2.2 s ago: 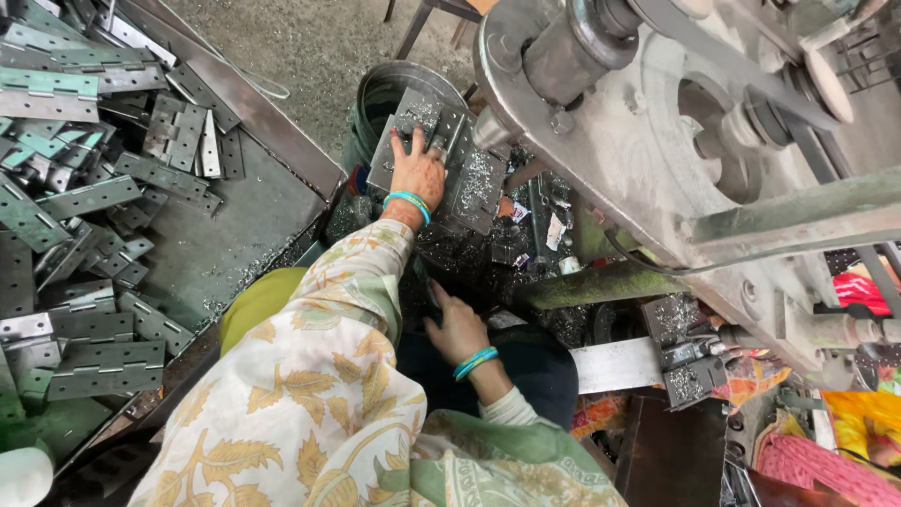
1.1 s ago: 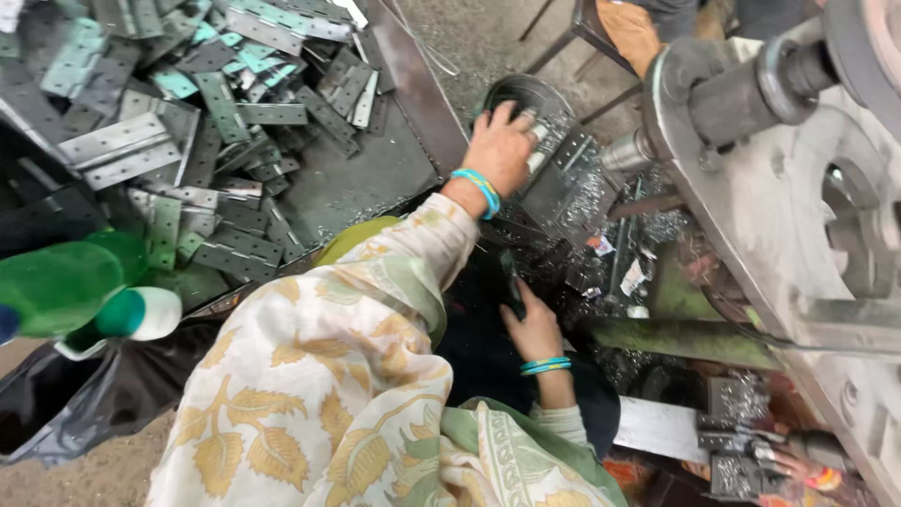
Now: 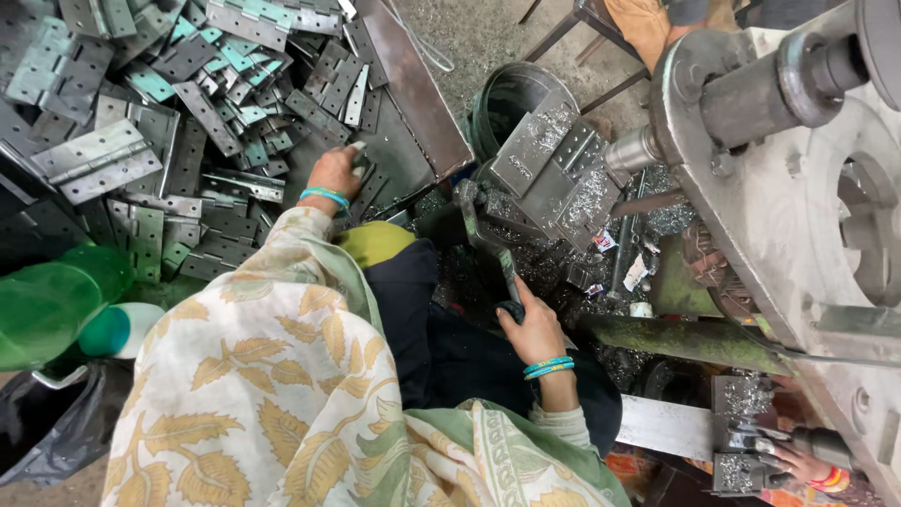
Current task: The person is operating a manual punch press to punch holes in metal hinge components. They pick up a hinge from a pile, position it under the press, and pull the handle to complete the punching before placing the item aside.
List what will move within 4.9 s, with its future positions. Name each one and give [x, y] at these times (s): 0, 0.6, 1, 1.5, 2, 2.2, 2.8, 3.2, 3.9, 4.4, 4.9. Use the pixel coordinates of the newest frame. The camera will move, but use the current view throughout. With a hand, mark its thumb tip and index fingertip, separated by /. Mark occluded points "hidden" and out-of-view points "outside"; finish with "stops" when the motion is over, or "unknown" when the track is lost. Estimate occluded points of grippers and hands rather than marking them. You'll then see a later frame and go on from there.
bent metal lever handle: [494, 251] [492, 257] [512, 259] [507, 263] [495, 272] [499, 268] [497, 275] [494, 286] [500, 269] [487, 279] [503, 267]
steel hinge: [359, 176] [486, 161] [574, 197] [564, 178] [565, 177] [566, 175] [565, 174] [572, 169] [574, 155] [576, 153] [555, 209]
left hand: [356, 171]/[359, 148] [441, 164]/[458, 130] [527, 210]/[528, 190] [526, 205]/[523, 193] [521, 214]/[520, 199] [524, 213]/[520, 199] [528, 203]/[526, 190] [530, 200]/[528, 192] [536, 185]/[536, 170] [538, 185]/[542, 166] [506, 228]/[505, 218]
right hand: [501, 311]/[518, 273] [489, 317]/[508, 277] [492, 316]/[516, 273] [490, 314]/[512, 277] [478, 323]/[504, 284] [485, 318]/[508, 279] [486, 323]/[507, 288] [474, 333]/[499, 291] [484, 320]/[505, 283] [469, 335]/[492, 294] [487, 314]/[508, 274]

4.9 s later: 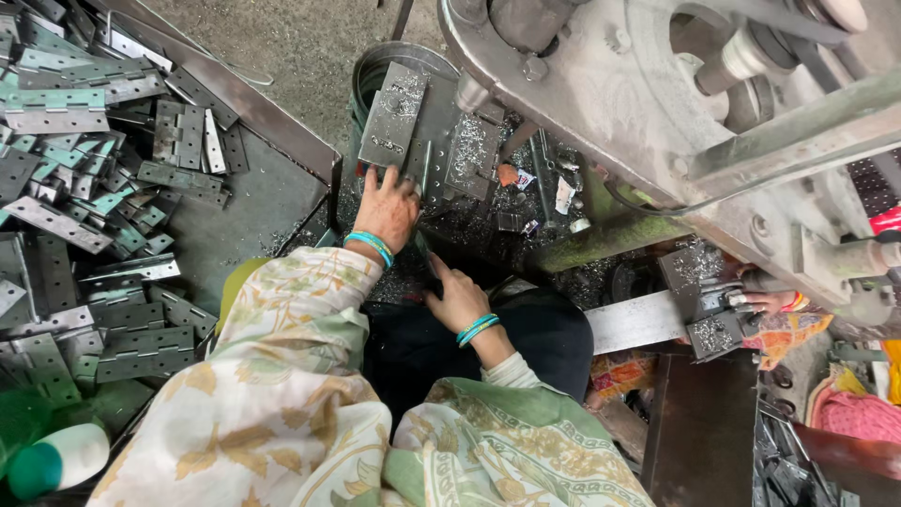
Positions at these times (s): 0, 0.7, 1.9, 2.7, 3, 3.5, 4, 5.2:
bent metal lever handle: [420, 245] [424, 248] [415, 251] [416, 271] [414, 264] [418, 263] [418, 254] [397, 239]
steel hinge: [417, 172] [467, 186] [421, 143] [428, 138] [427, 125] [431, 123] [423, 111] [437, 103]
steel hinge: [180, 179] [180, 179] [180, 179] [180, 179] [180, 179] [180, 179] [180, 179] [225, 209]
left hand: [412, 207]/[409, 197] [438, 179]/[434, 168] [418, 167]/[416, 154] [421, 167]/[418, 161] [423, 153]/[423, 140] [431, 165]/[424, 154] [411, 152]/[407, 125] [254, 236]/[247, 212]
right hand: [426, 295]/[431, 250] [472, 209]/[491, 182] [421, 309]/[431, 263] [418, 330]/[428, 281] [421, 317]/[428, 272] [429, 312]/[432, 267] [432, 304]/[435, 262] [427, 286]/[429, 246]

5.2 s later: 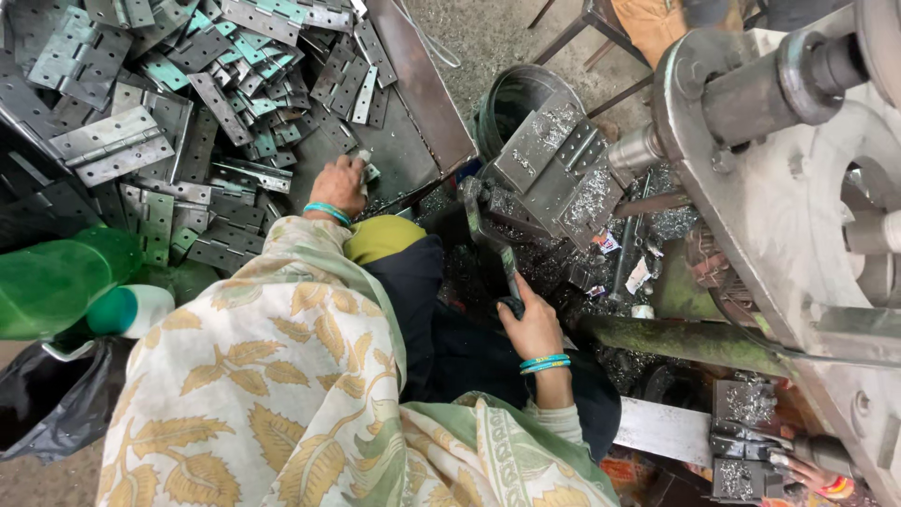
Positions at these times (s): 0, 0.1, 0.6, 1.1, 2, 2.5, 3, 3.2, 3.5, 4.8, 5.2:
bent metal lever handle: [496, 251] [497, 248] [500, 256] [509, 255] [494, 278] [483, 284] [492, 279] [485, 290] [498, 272] [498, 267] [501, 260]
steel hinge: [351, 155] [351, 163] [424, 151] [562, 184] [561, 181] [554, 180] [563, 173] [563, 175] [566, 162] [565, 177] [571, 171]
left hand: [354, 188]/[358, 165] [348, 177]/[346, 152] [398, 149]/[407, 123] [530, 207]/[536, 187] [532, 209]/[528, 194] [528, 210]/[526, 196] [538, 195]/[533, 186] [533, 199]/[532, 190] [540, 186]/[539, 178] [526, 210]/[525, 197] [527, 204]/[533, 187]
right hand: [501, 305]/[517, 269] [502, 306]/[518, 272] [496, 310]/[516, 274] [493, 309]/[515, 270] [476, 328]/[502, 289] [458, 333]/[488, 296] [477, 327]/[501, 288] [461, 339]/[489, 300] [483, 321]/[505, 282] [487, 318]/[507, 279] [487, 314]/[508, 276]

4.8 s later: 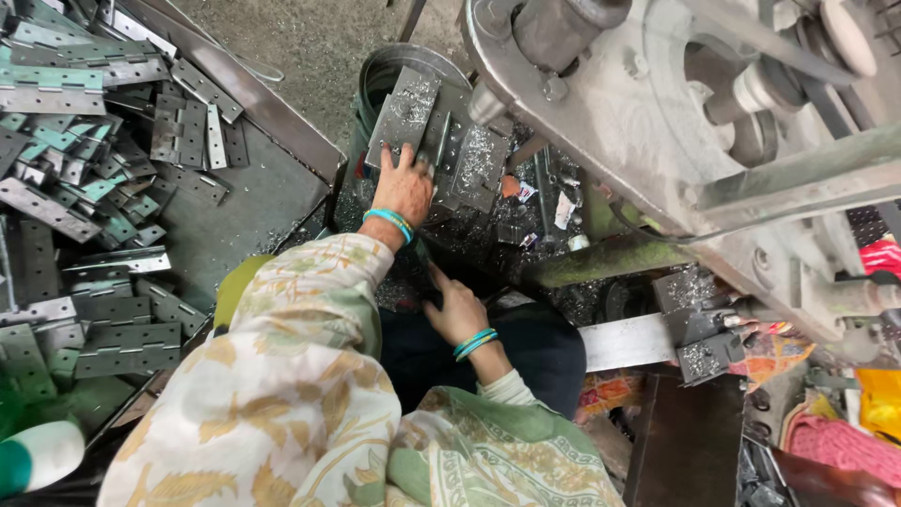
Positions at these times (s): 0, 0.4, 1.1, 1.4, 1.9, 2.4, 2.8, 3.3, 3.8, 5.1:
bent metal lever handle: [417, 253] [418, 246] [419, 245] [422, 251] [422, 251] [422, 251] [422, 251] [413, 268] [420, 263] [414, 281]
steel hinge: [435, 145] [434, 136] [424, 169] [424, 186] [480, 170] [422, 166] [425, 164] [424, 155] [430, 143] [438, 131]
left hand: [426, 188]/[423, 175] [424, 182]/[424, 163] [415, 206]/[415, 190] [418, 202]/[426, 184] [455, 172]/[458, 163] [397, 158]/[397, 146] [419, 189]/[418, 175] [424, 184]/[419, 174] [424, 174]/[421, 168] [427, 173]/[422, 160]
right hand: [426, 306]/[432, 261] [424, 302]/[433, 258] [424, 302]/[432, 256] [440, 272]/[455, 236] [504, 196]/[514, 180] [448, 191]/[442, 173] [428, 235]/[432, 203] [412, 324]/[427, 278] [424, 309]/[435, 266] [410, 325]/[421, 285]

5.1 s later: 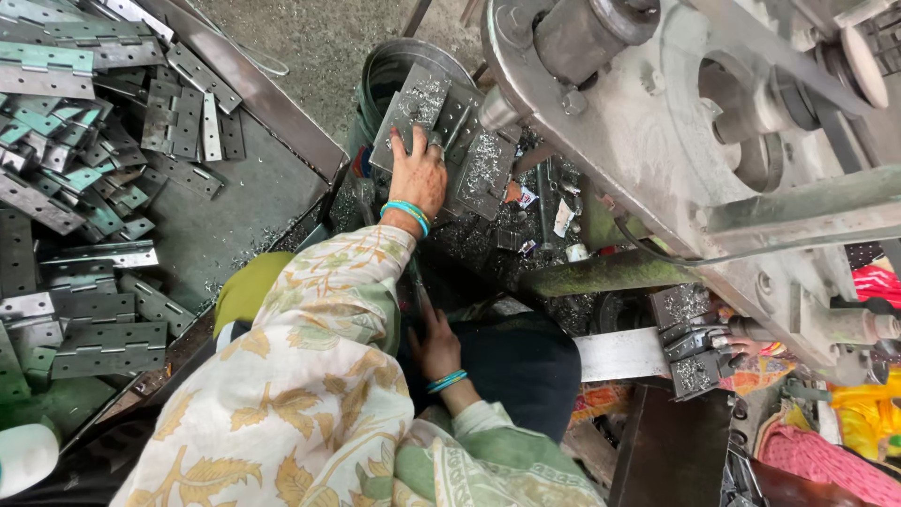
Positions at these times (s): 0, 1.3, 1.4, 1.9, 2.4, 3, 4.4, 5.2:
bent metal lever handle: [418, 283] [410, 238] [411, 236] [409, 226] [412, 233] [416, 244] [412, 243] [431, 243]
steel hinge: [450, 132] [464, 106] stops
bunch of steel hinges: [189, 121] [189, 121] [189, 121] [196, 113] [261, 166] [275, 191] stops
steel hinge: hidden hidden hidden hidden hidden hidden [196, 188] [435, 163]
left hand: [438, 175]/[432, 161] [263, 152]/[253, 135] [230, 169]/[217, 157] [213, 130]/[176, 113] [262, 190]/[244, 156] [260, 201]/[208, 180] [202, 209]/[175, 181] [422, 154]/[422, 128]
right hand: [412, 328]/[426, 287] [433, 296]/[440, 256] [435, 297]/[442, 255] [440, 295]/[444, 250] [437, 298]/[442, 253] [436, 303]/[442, 259] stops

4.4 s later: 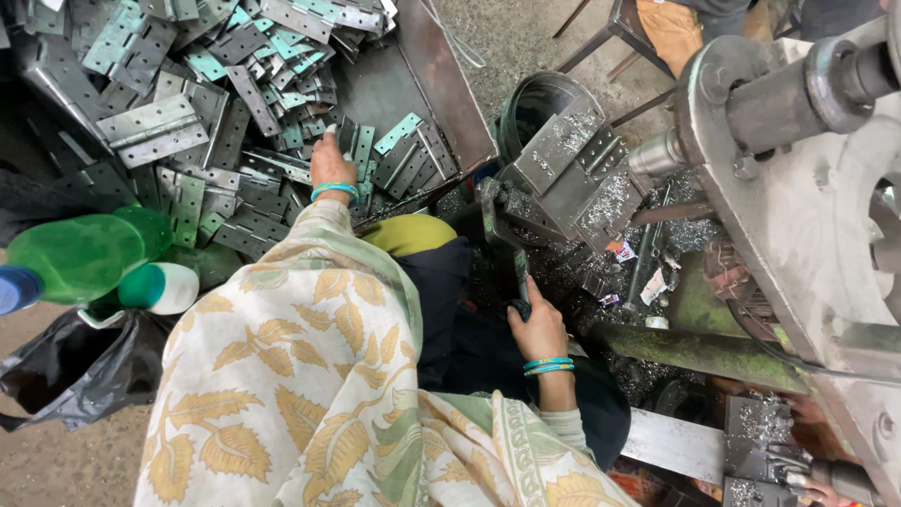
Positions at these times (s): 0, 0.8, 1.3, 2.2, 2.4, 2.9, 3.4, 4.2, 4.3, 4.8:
bent metal lever handle: [508, 249] [532, 256] [534, 258] [502, 280] [515, 273] [511, 279] [502, 277] [525, 267] stops
steel hinge: [343, 139] [553, 189] [560, 182] [569, 174] [572, 174] [575, 173] [583, 156] [554, 195] [560, 198] [609, 226]
left hand: [341, 157]/[331, 127] [547, 177]/[555, 154] [547, 207]/[544, 196] [548, 202]/[548, 192] [552, 199]/[551, 190] [554, 201]/[553, 187] [559, 190]/[558, 179] [538, 220]/[540, 208] [547, 221]/[549, 210] [583, 208]/[584, 196]
right hand: [510, 310]/[530, 275] [506, 311]/[530, 274] [507, 305]/[533, 273] [470, 329]/[500, 296] [490, 323]/[517, 288] [484, 328]/[511, 291] [470, 333]/[497, 298] [501, 313]/[526, 276] [500, 310]/[533, 273] [607, 253]/[620, 246]

